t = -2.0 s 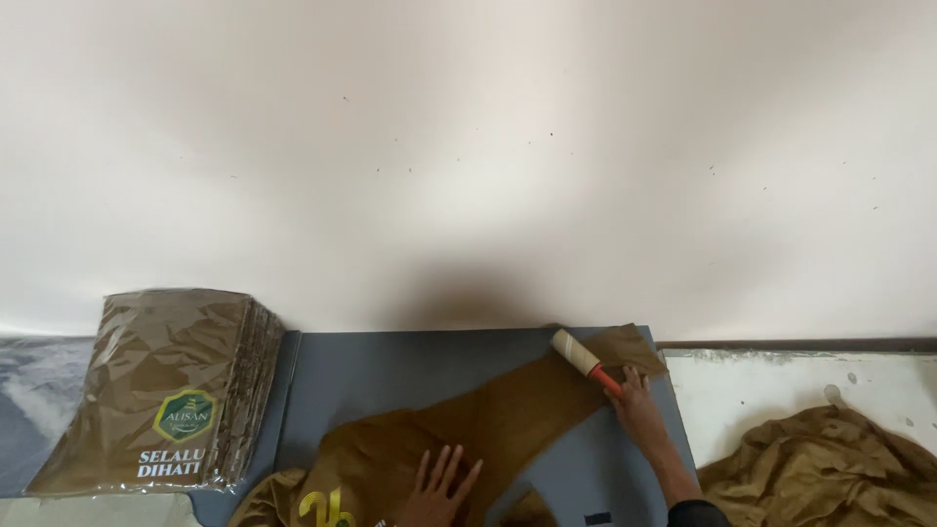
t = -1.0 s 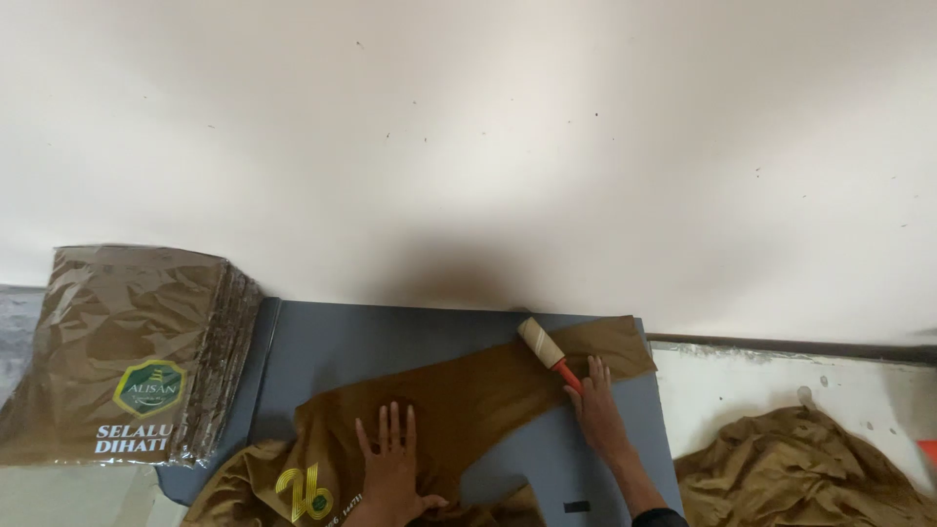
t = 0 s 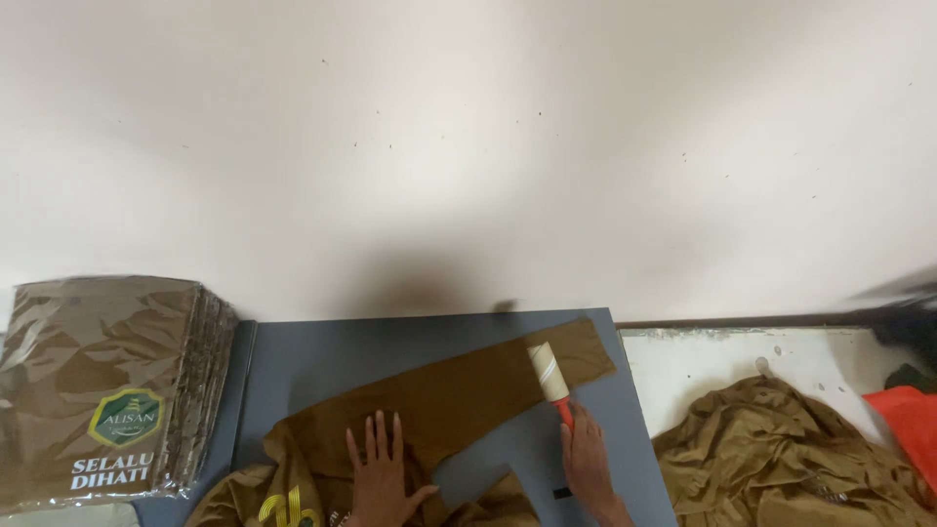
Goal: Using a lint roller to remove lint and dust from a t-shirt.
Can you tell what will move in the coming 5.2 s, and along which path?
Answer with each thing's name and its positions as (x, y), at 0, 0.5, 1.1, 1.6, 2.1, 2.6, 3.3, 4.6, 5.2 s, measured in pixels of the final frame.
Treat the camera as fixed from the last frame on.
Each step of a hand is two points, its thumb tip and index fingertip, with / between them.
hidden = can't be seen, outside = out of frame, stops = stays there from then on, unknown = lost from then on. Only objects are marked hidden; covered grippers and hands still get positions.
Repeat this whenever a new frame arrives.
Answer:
lint roller with red handle: (556, 391) (555, 364) (552, 376) (534, 436) (530, 421) (597, 378) (623, 366) (585, 366) (449, 437)
brown long-sleeve printed t-shirt: (384, 465) (376, 480) (372, 476) (379, 478) (376, 474) (377, 474) (362, 462) (357, 466) (360, 497)
left hand: (436, 478)/(385, 417) outside/(393, 429) (431, 485)/(382, 401) (424, 520)/(391, 421) (401, 439)/(368, 402) (381, 440)/(350, 407) (397, 455)/(349, 406) (384, 461)/(347, 400) (372, 449)/(361, 402)
right hand: (564, 425)/(571, 417) (566, 395)/(573, 370) (558, 412)/(565, 406) (554, 470)/(560, 461) (569, 458)/(571, 446) (596, 420)/(602, 430) (612, 397)/(622, 406) (580, 397)/(586, 405) (475, 462)/(479, 449)

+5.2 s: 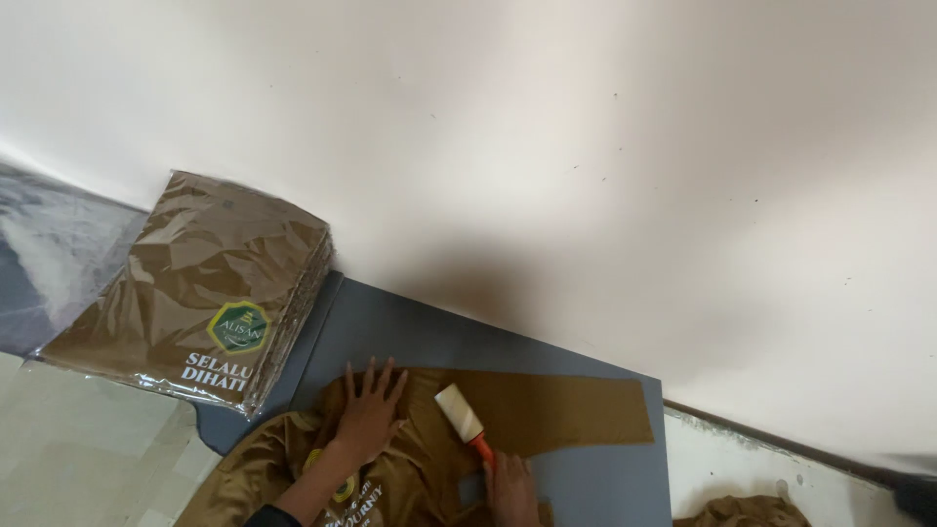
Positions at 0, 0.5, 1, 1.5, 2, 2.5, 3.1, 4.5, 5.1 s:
lint roller with red handle: (470, 430) (456, 409) (449, 422) (528, 411) (628, 409) (580, 431) (627, 430) (444, 433) (693, 427)
brown long-sleeve printed t-shirt: (381, 468) (375, 465) (375, 470) (384, 459) (384, 463) (394, 448) (400, 448) (390, 449) (386, 442)
left hand: (402, 425)/(399, 375) (406, 415)/(396, 368) (406, 417)/(405, 371) (434, 509)/(450, 463) outside/(447, 506) (429, 431)/(399, 371) (447, 452)/(412, 380) (425, 419)/(395, 361) (408, 425)/(375, 371)
right hand: (490, 462)/(497, 450) (484, 432)/(489, 419) (469, 444)/(478, 443) (541, 449)/(549, 450) (616, 443)/(624, 440) (585, 464)/(591, 456) (624, 459)/(625, 455) (480, 458)/(487, 448) (687, 447)/(694, 457)

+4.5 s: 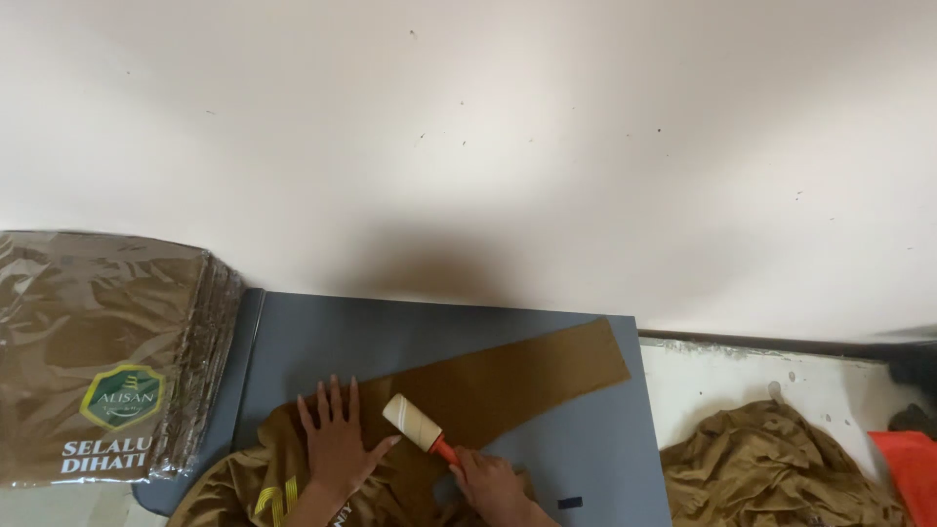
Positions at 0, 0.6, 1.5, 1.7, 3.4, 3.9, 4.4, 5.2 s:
lint roller with red handle: (427, 436) (685, 386) (727, 396) (737, 403) (721, 423) stops
brown long-sleeve printed t-shirt: (359, 476) (357, 465) (380, 470) (383, 476) (305, 512) outside outside (481, 426)
left hand: (395, 435)/(352, 381) (380, 443)/(335, 393) (379, 452)/(341, 408) (372, 450)/(339, 408) unknown
right hand: (465, 458)/(471, 446) (679, 409)/(688, 418) (735, 390)/(751, 401) (741, 395)/(759, 406) outside unknown

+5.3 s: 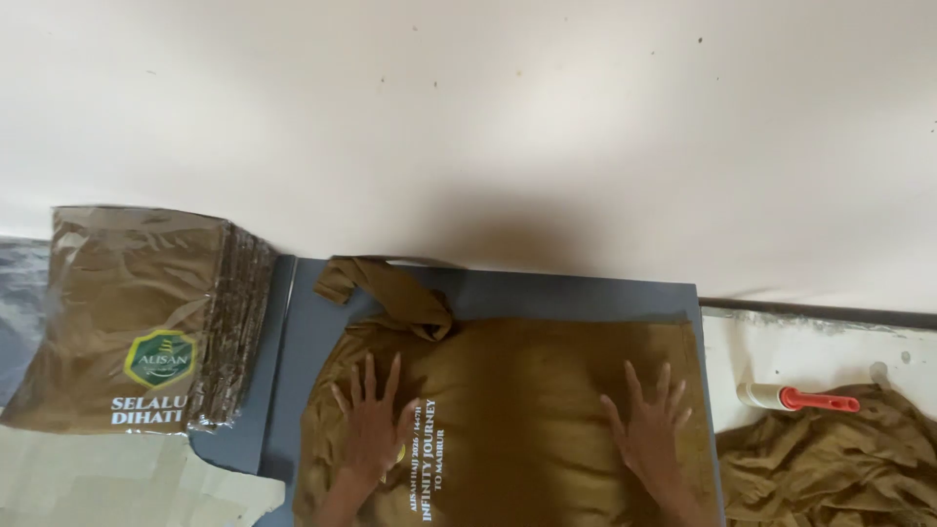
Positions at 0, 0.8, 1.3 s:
left hand: (411, 401)/(386, 363) (422, 340)/(377, 332) (445, 342)/(414, 321)
right hand: (607, 402)/(633, 368) (595, 341)/(629, 307) (597, 349)/(626, 316)

